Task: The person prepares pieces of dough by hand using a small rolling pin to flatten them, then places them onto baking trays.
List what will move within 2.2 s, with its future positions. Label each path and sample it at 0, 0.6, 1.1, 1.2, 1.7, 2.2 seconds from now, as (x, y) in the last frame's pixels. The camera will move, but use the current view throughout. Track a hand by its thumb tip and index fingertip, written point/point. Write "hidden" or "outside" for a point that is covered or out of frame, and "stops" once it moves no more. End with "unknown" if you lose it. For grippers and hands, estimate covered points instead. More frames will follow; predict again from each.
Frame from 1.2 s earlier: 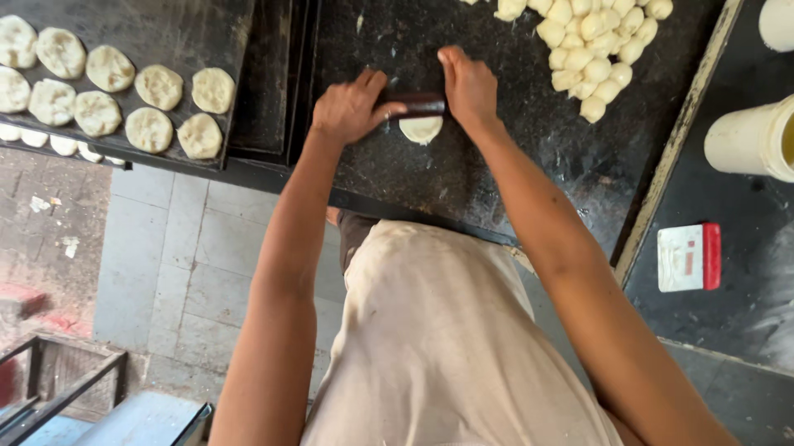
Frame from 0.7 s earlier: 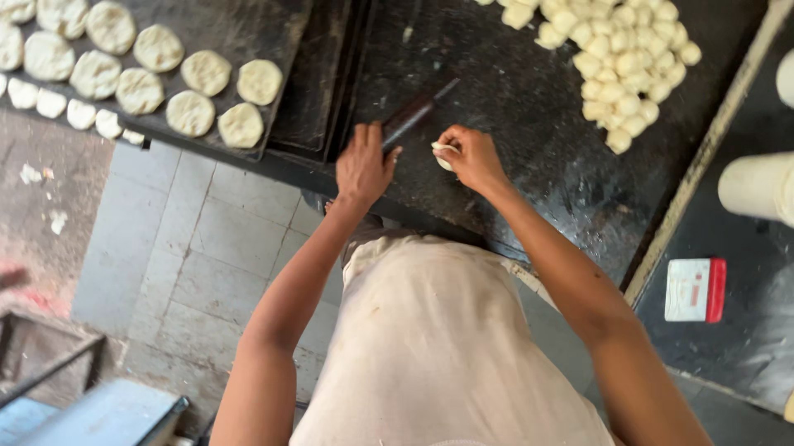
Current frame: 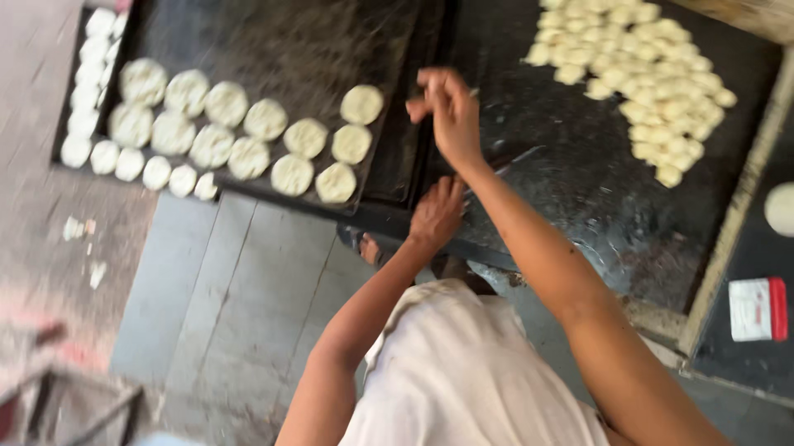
dark wooden rolling pin: (486, 177) (481, 156) (479, 148) (482, 148) (485, 154) (530, 162)
small pale dough piece: (568, 74) (552, 126) (541, 163) (542, 164) (533, 160) (538, 168)
left hand: (460, 201)/(460, 178) (471, 184)/(455, 160) (469, 176)/(452, 154) (468, 175)/(448, 153) (469, 187)/(460, 157) (524, 176)/(508, 148)
right hand: (433, 88)/(421, 85) (555, 155)/(546, 141) (550, 179)/(540, 156) (541, 179)/(540, 153) (515, 199)/(530, 150) (565, 127)/(562, 125)

